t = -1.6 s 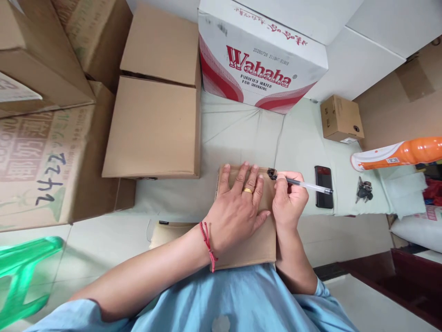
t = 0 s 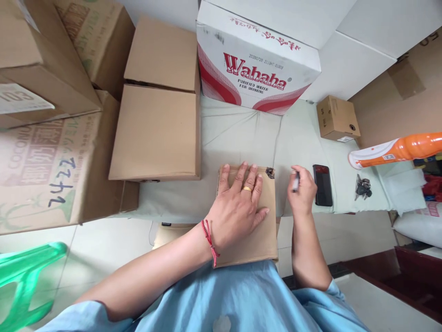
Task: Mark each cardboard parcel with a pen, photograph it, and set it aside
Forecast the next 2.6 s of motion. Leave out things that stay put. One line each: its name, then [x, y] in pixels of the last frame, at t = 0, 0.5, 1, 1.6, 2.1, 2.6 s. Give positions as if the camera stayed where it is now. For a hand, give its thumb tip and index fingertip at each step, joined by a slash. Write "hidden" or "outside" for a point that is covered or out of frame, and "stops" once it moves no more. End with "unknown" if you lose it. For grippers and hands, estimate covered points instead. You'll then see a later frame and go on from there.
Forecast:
black and clear pen: [296, 182] [283, 178] stops
black smartphone: [323, 185] [322, 182] [320, 183] [307, 191] [296, 192] [279, 195]
left hand: [267, 207]/[261, 176] [267, 206]/[261, 177] [266, 206]/[264, 181] [264, 203]/[268, 186] [266, 201]/[268, 178] [258, 200]/[266, 183]
right hand: [295, 173]/[290, 168] [309, 189]/[333, 184] [310, 190]/[325, 193] [299, 197]/[312, 191] [276, 210]/[308, 192] [263, 211]/[294, 191]

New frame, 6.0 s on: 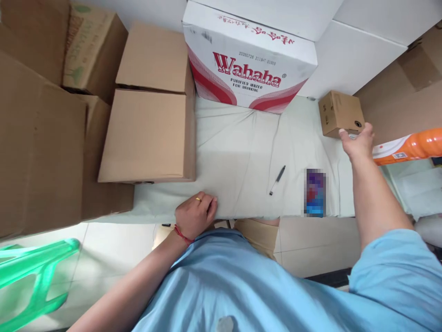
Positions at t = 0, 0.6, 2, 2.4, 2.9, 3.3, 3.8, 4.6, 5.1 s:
black and clear pen: [277, 180] [277, 180] [277, 180] [291, 182] [295, 180] [300, 175] stops
small flat cardboard parcel with round black mark: [341, 114] hidden [246, 192] [252, 196] [256, 205] [252, 203] [263, 196] [249, 201] [247, 197]
left hand: [215, 197]/[210, 206] [214, 196]/[211, 205] [209, 199]/[205, 181] [215, 202]/[213, 183] [215, 211]/[217, 197] [222, 217]/[214, 204] [227, 223]/[229, 204] [224, 211]/[219, 192] [219, 211]/[208, 189]

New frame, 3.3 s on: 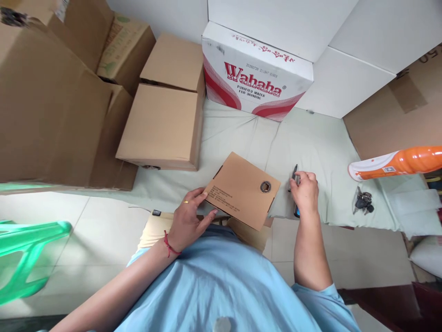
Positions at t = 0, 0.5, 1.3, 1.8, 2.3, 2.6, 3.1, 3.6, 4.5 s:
small flat cardboard parcel with round black mark: [242, 191] [253, 187] [239, 186] [235, 181] [254, 192] [252, 196] [242, 185] [238, 193] [241, 192]
left hand: [214, 208]/[208, 193] [218, 212]/[222, 194] [216, 197]/[214, 182] [212, 198]/[204, 178] [215, 206]/[218, 184] [211, 202]/[218, 183] [213, 194]/[212, 180] [210, 195]/[211, 185] [211, 197]/[205, 181]
right hand: [292, 179]/[291, 175] [272, 207]/[275, 191] [282, 218]/[285, 196] [277, 215]/[285, 187] [302, 200]/[288, 189] [295, 207]/[290, 191] [284, 215]/[287, 191] [265, 232]/[264, 217] [273, 229]/[283, 203]

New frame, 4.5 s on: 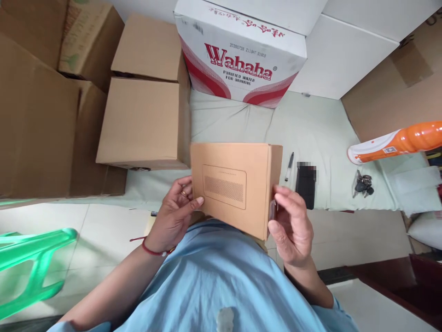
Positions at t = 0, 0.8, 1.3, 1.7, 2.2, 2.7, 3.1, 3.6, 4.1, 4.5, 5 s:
black and clear pen: [289, 167] [289, 167] [290, 166] [282, 168] [296, 181] [264, 159] [262, 156] [258, 160] [265, 160] [261, 159] [268, 158]
small flat cardboard parcel with round black mark: [235, 188] [234, 176] [234, 181] [234, 182] [229, 181] [225, 181] stops
left hand: [205, 196]/[198, 179] [191, 194]/[194, 187] [238, 193]/[247, 184] [242, 190]/[248, 174] [237, 211]/[242, 175] [235, 186]/[240, 174] [237, 186]/[241, 172] stops
right hand: [270, 224]/[278, 197] [276, 201]/[269, 194] [290, 166]/[292, 160] [284, 162]/[282, 155] [290, 165]/[280, 174] [252, 156]/[250, 160] [251, 156]/[248, 160] [248, 159]/[246, 163] [255, 160]/[252, 166] [249, 157]/[246, 161] [255, 156]/[254, 160]

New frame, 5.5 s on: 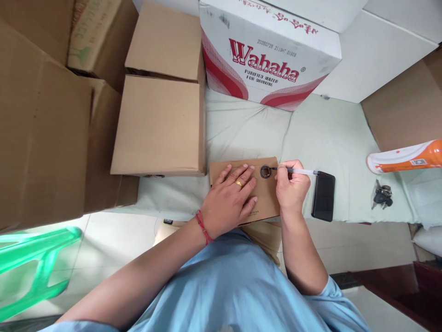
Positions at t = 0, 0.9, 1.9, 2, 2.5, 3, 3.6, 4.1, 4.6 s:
black and clear pen: [295, 171] [295, 174] [294, 185] stops
black smartphone: [323, 196] [323, 196] [321, 194] [321, 194] [321, 199] [298, 188] [307, 182] [328, 196] [337, 202]
small flat cardboard parcel with round black mark: [244, 191] [244, 191] [253, 185] [260, 183] [262, 181] [259, 180] [259, 180] [264, 179] [256, 176]
left hand: [255, 197]/[258, 181] [255, 196]/[257, 181] [250, 215]/[253, 200] [256, 210]/[258, 196] [260, 207]/[262, 193] [261, 206]/[263, 191] [261, 207]/[262, 192] [257, 207]/[261, 188] [230, 186]/[226, 174]
right hand: [281, 166]/[279, 170] [279, 170]/[277, 175] [307, 200]/[331, 200] [307, 200]/[327, 200] [311, 205]/[326, 199] [280, 203]/[309, 186] [289, 195]/[316, 182] [313, 202]/[333, 198] [282, 193]/[286, 177]

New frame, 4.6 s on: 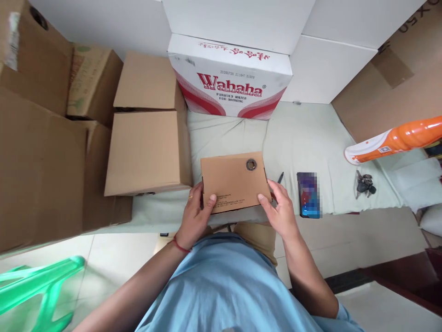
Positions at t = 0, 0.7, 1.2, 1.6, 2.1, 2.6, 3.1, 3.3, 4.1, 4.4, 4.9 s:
black smartphone: [309, 195] [309, 195] [309, 195] [309, 195] [305, 191] [311, 191] [335, 184] [334, 190] stops
small flat cardboard parcel with round black mark: [235, 182] [184, 170] [153, 160] [115, 151] [116, 151] [116, 151] [116, 151] [116, 151] [116, 151] [118, 150] [162, 158]
left hand: [212, 195]/[210, 184] [179, 246]/[184, 228] [182, 245]/[182, 253] [201, 226]/[210, 223] [196, 218]/[209, 218] [193, 214]/[197, 218] [199, 206]/[205, 208] [204, 198]/[208, 189] unknown
right hand: [261, 194]/[265, 179] [243, 141]/[241, 126] [212, 158]/[191, 165] [170, 164]/[170, 154] [294, 190]/[320, 179] [303, 198]/[327, 189] [319, 186]/[331, 178] [284, 187]/[281, 183] [274, 192]/[271, 190] [224, 175]/[224, 168] [204, 184]/[206, 169]

